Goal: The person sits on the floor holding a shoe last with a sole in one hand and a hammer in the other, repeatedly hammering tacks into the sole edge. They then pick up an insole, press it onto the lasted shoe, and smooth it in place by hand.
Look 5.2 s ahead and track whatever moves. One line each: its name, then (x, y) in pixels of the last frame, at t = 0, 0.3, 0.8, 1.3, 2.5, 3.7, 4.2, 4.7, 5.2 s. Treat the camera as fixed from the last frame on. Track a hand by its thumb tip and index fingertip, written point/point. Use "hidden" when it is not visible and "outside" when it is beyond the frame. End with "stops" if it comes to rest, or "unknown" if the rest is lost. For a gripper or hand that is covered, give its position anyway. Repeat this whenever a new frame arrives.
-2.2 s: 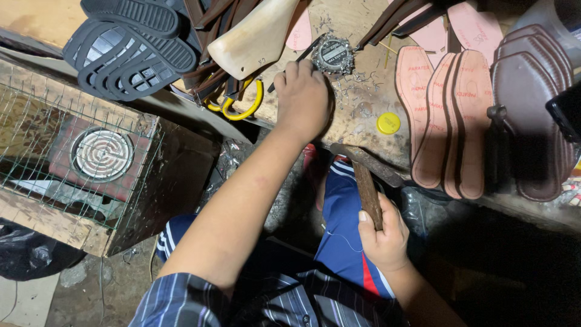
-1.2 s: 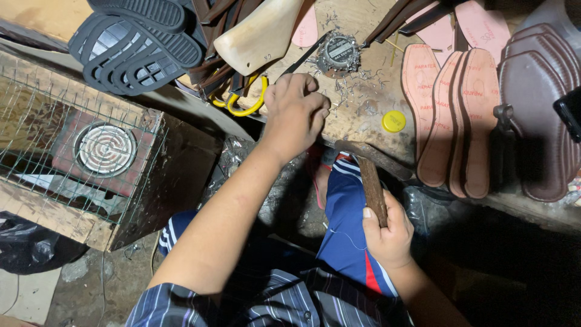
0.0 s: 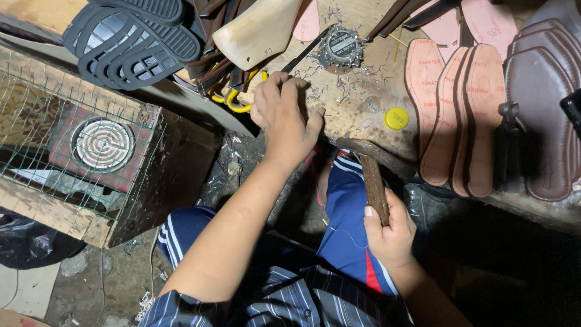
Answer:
wooden-handled cobbler's hammer: (373, 177) (373, 176) (373, 176) (372, 176) (373, 175) (354, 128) (353, 124) stops
left hand: (317, 114)/(303, 83) (322, 112)/(311, 92) (291, 100)/(292, 92) (307, 119)/(312, 105) (316, 108)/(310, 103) (314, 105)/(304, 92) stops
right hand: (368, 208)/(381, 189) (368, 208)/(382, 189) (369, 207)/(383, 186) (369, 208)/(382, 187) (369, 207)/(381, 186) (356, 171)/(371, 136) (358, 168)/(374, 133) (356, 169)/(369, 134) (358, 167)/(374, 132)

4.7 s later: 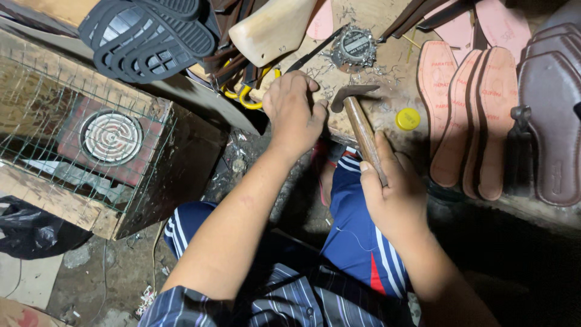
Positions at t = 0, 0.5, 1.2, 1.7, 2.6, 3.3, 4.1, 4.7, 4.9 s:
wooden-handled cobbler's hammer: (361, 126) (364, 123) (375, 181) (367, 183) stops
left hand: (322, 104)/(312, 88) (322, 105)/(311, 88) (326, 109)/(324, 104) (299, 79)/(297, 75) (323, 98)/(322, 90) (330, 92)/(330, 83) (310, 106)/(314, 98) (313, 126)/(326, 112) (313, 126)/(327, 116)
right hand: (364, 169)/(379, 134) (367, 167)/(384, 133) (376, 212)/(389, 188) (367, 214)/(381, 194) stops

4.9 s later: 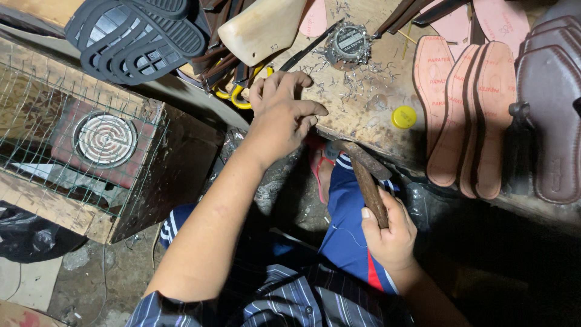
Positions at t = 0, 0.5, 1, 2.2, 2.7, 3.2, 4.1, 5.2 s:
wooden-handled cobbler's hammer: (365, 178) (365, 177) (365, 177) (363, 128) (356, 128) (367, 125) (358, 128) (368, 121)
left hand: (308, 125)/(322, 114) (318, 113)/(315, 111) (311, 110)/(310, 102) (314, 105)/(312, 103) (315, 103)/(313, 102) (316, 106)/(313, 104) stops
right hand: (366, 210)/(379, 190) (365, 210)/(379, 189) (366, 210)/(378, 189) (361, 173)/(381, 142) (358, 172)/(372, 141) (367, 169)/(384, 137) (359, 173)/(373, 140) (368, 170)/(386, 137)

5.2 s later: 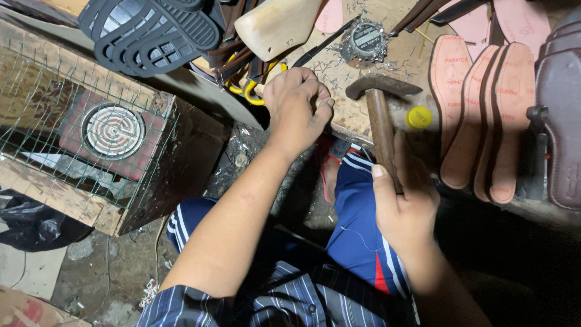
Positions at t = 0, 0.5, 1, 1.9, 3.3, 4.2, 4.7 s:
wooden-handled cobbler's hammer: (380, 120) (375, 120) (381, 116) (367, 124) (366, 121) (372, 122) (373, 182)
right hand: (379, 170)/(399, 138) (375, 170)/(393, 133) (383, 169)/(402, 136) (371, 174)/(387, 139) (369, 169)/(386, 134) (374, 168)/(391, 134) (374, 217)/(390, 191)

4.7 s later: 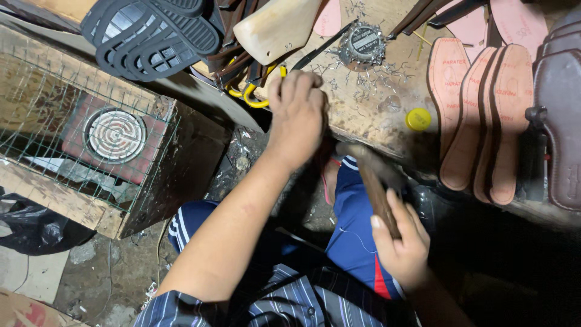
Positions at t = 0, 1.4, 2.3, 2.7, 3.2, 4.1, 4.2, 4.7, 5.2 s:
wooden-handled cobbler's hammer: (373, 183) (373, 185) (374, 185) (375, 183) (375, 184) (372, 182) (375, 180) (363, 122) (369, 119)
left hand: (319, 105)/(320, 95) (350, 88)/(357, 79) (324, 102)/(326, 97) (316, 80)/(315, 79) (317, 92)/(320, 87) (322, 94)/(316, 92) (323, 95)/(317, 90) (323, 100)/(320, 98) (323, 99)/(319, 97)
right hand: (375, 219)/(390, 192) (373, 216)/(390, 197) (375, 215)/(389, 196) (374, 215)/(390, 195) (374, 215)/(389, 194) (374, 214)/(385, 193) (374, 212)/(386, 190) (365, 167)/(379, 134) (366, 166)/(385, 129)

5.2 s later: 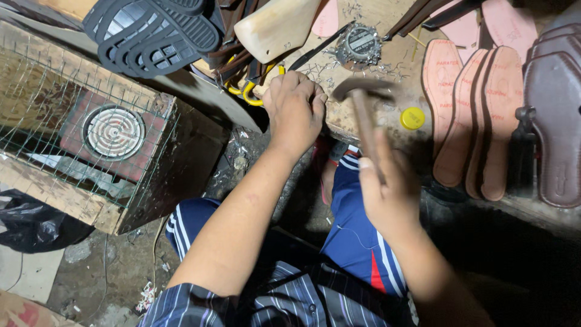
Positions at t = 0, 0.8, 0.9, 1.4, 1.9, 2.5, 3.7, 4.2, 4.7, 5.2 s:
wooden-handled cobbler's hammer: (365, 118) (363, 123) (363, 123) (359, 119) (358, 115) (355, 113) (367, 178) stops
left hand: (320, 99)/(317, 97) (320, 98)/(316, 97) (320, 97)/(316, 95) (319, 100)/(316, 97) (319, 101)/(317, 97) (318, 100)/(316, 96) (324, 76)/(327, 60) (302, 74)/(307, 63) (313, 81)/(317, 69) (338, 93)/(347, 79)
right hand: (362, 164)/(381, 128) (366, 167)/(381, 131) (366, 168)/(379, 134) (363, 164)/(375, 129) (363, 161)/(373, 126) (367, 157)/(375, 122) (366, 208)/(381, 191) stops

